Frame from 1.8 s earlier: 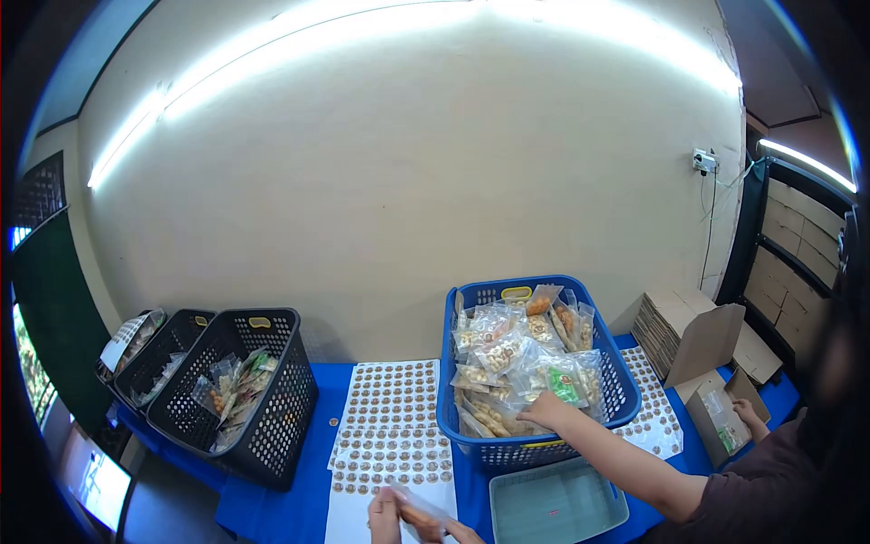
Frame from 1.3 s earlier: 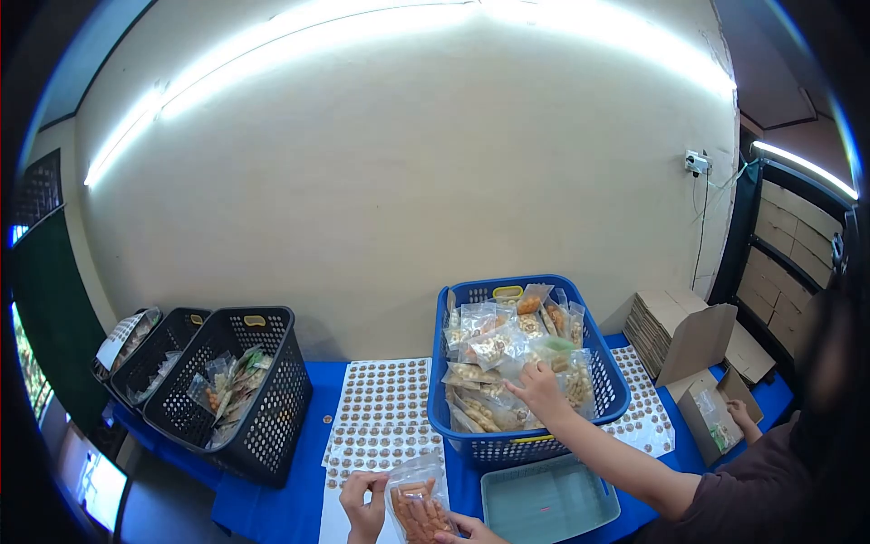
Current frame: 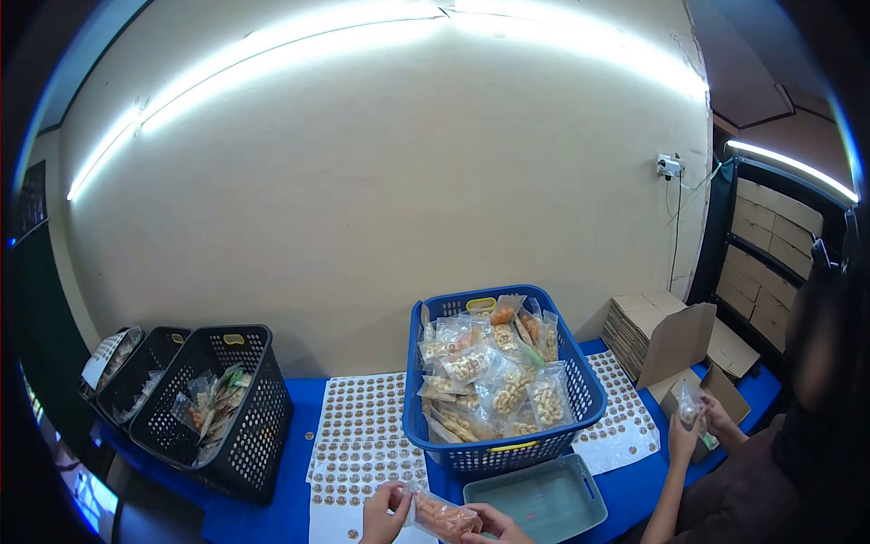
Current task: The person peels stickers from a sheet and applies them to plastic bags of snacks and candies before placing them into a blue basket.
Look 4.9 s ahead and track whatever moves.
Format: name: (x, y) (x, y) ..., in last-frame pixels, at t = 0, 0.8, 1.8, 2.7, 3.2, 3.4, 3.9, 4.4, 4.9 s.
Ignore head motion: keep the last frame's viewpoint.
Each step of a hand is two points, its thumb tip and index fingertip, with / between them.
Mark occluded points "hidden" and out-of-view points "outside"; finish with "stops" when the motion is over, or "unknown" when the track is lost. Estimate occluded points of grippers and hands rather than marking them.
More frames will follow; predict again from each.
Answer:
clear bag of long orange snack sticks: (442, 515) (455, 512) (500, 400) stops
left hand: (409, 497)/(401, 488) (402, 514)/(404, 511) (355, 509)/(358, 505) (173, 423)/(177, 422) (197, 379)/(200, 375) (238, 395)/(240, 386) (240, 430)/(242, 420) (242, 427)/(242, 416) (249, 433)/(251, 423)
right hand: (469, 531)/(468, 515) (487, 519)/(483, 502) (495, 474)/(500, 448) outside/(384, 540) stops

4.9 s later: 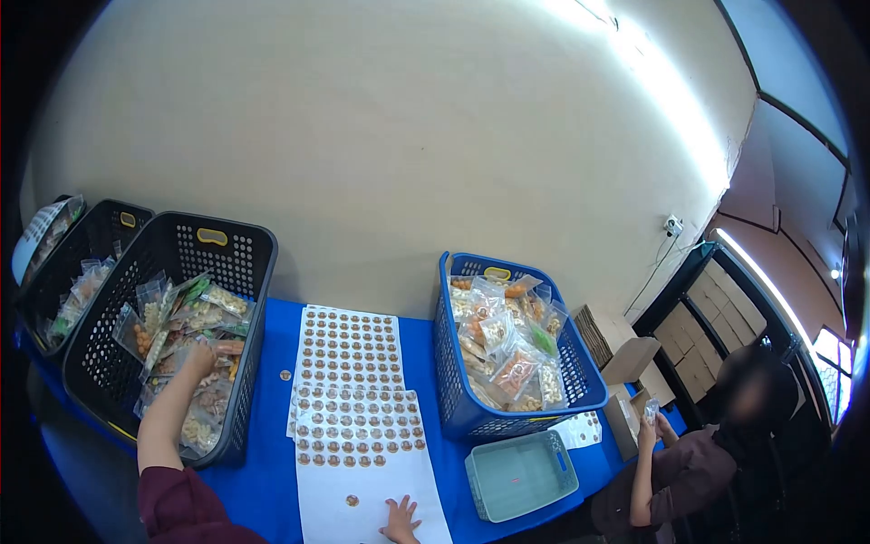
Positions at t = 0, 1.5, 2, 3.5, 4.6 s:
clear bag of short orange snack sticks: (223, 350) (364, 506) (268, 517) hidden (321, 506)
round brown sticker: hidden (402, 475) (402, 475) (378, 465) (397, 508)
left hand: (213, 368)/(215, 353) (328, 496)/(324, 475) (264, 513)/(241, 481) unknown
right hand: (380, 528)/(389, 502) (383, 508)/(371, 504) (370, 476)/(378, 463) (382, 463)/(385, 464) (385, 472)/(384, 468)

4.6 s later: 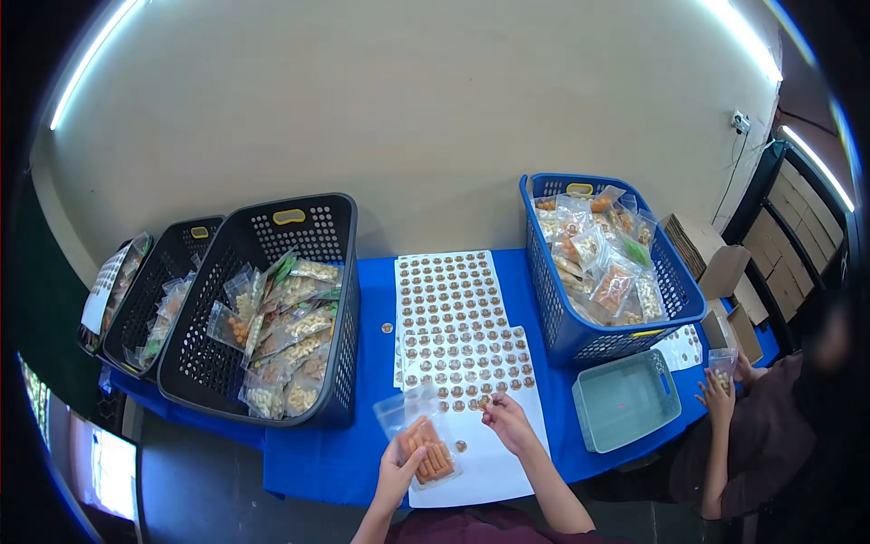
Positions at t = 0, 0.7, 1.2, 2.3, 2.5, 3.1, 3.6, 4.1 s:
clear bag of short orange snack sticks: (420, 439) (463, 430) (481, 431) (614, 403) (621, 399) (603, 399) (551, 412) (509, 425)
round brown sticker: (485, 403) (401, 459) (508, 381) (779, 277) (785, 278) (806, 255) (791, 274) (775, 330)
left hand: (425, 449)/(419, 425) (450, 429)/(458, 420) (469, 434)/(475, 423) (611, 408)/(608, 400) (620, 409)/(613, 400) (609, 412)/(599, 397) (550, 417)/(548, 409) (504, 420)/(507, 411)
right hand: (491, 405)/(490, 401) (480, 435)/(479, 428) (494, 438)/(500, 422) (624, 403)/(615, 396) (631, 399)/(622, 392) (609, 397)/(600, 393) (558, 405)/(554, 408) (515, 421)/(513, 419)

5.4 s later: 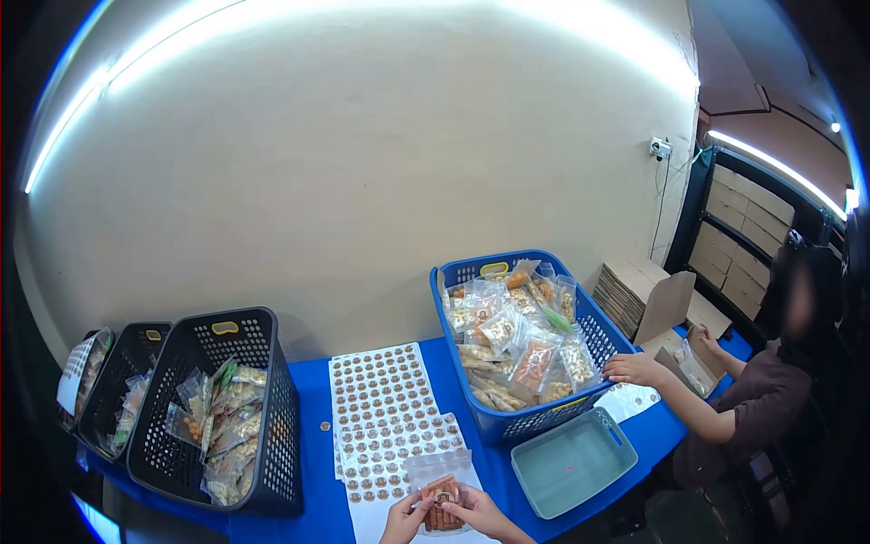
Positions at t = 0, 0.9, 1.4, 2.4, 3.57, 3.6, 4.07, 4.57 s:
clear bag of short orange snack sticks: (442, 495) (499, 481) (497, 485) (457, 490) (469, 514) (469, 512) (383, 515) (480, 526)
round brown sticker: (443, 499) (512, 480) (514, 484) (472, 494) hidden hidden hidden hidden
left hand: (428, 499)/(433, 495) (505, 482)/(498, 478) (502, 486)/(499, 483) (439, 480)/(446, 480) (476, 501)/(470, 502) (472, 500)/(466, 502) (374, 498)/(384, 506) (487, 500)/(489, 495)
right hand: (446, 505)/(439, 491) (515, 479)/(510, 470) (520, 483)/(509, 474) (478, 503)/(473, 485) (500, 502)/(501, 502) (500, 503)/(501, 503) (509, 507)/(505, 505) (518, 513)/(520, 509)

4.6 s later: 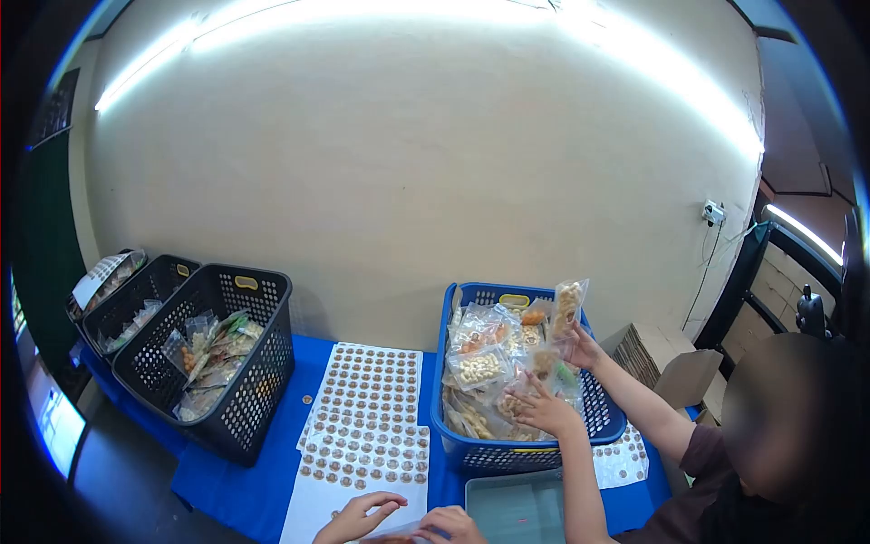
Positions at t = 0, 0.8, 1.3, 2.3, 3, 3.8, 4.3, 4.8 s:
clear bag of short orange snack sticks: (394, 536) (374, 501) (401, 500) (450, 493) (557, 407) (473, 407) stops
left hand: (399, 509)/(406, 506) (347, 471)/(347, 475) unknown
right hand: (420, 533)/(425, 531) (374, 515)/(389, 522) unknown

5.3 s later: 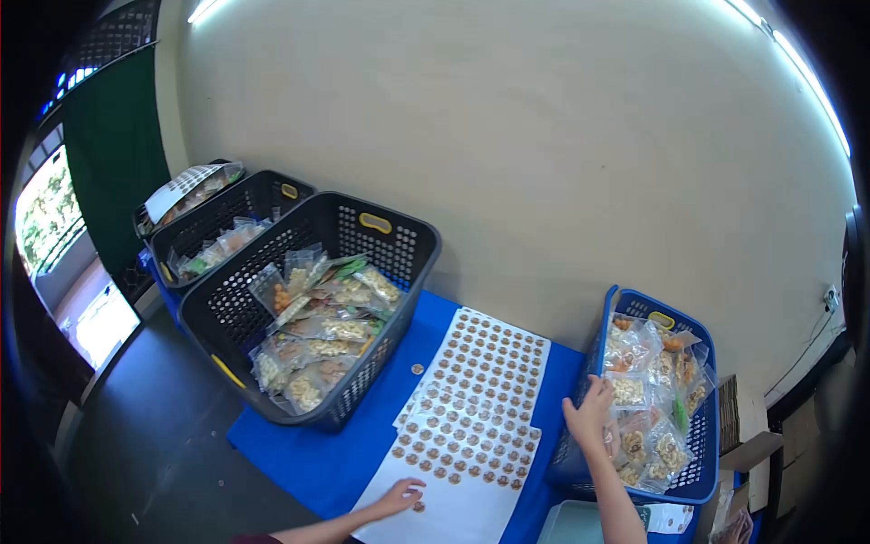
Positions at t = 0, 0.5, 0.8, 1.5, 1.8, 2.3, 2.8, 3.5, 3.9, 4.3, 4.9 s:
clear bag of colorful candies: hidden hidden hidden hidden (356, 253) (393, 284) (268, 435) (359, 457) (245, 400) (215, 393) (213, 403)
left hand: (422, 497)/(425, 488) (334, 331)/(336, 317) (336, 292)/(339, 279) (347, 290)/(353, 267) (350, 259)/(350, 247) (375, 268)/(378, 229) (272, 412)/(264, 404) (370, 494)/(380, 471) (251, 419)/(257, 398) (211, 403)/(218, 378) (218, 418)/(218, 393)
right hand: (573, 400)/(593, 379) (603, 389)/(602, 391) (606, 392)/(604, 393) (611, 390)/(603, 389) (612, 391)/(605, 390) (607, 390)/(602, 392) (551, 401)/(551, 402) (384, 497)/(384, 486) (440, 495)/(458, 487) (441, 491)/(462, 479) (441, 491)/(466, 478)

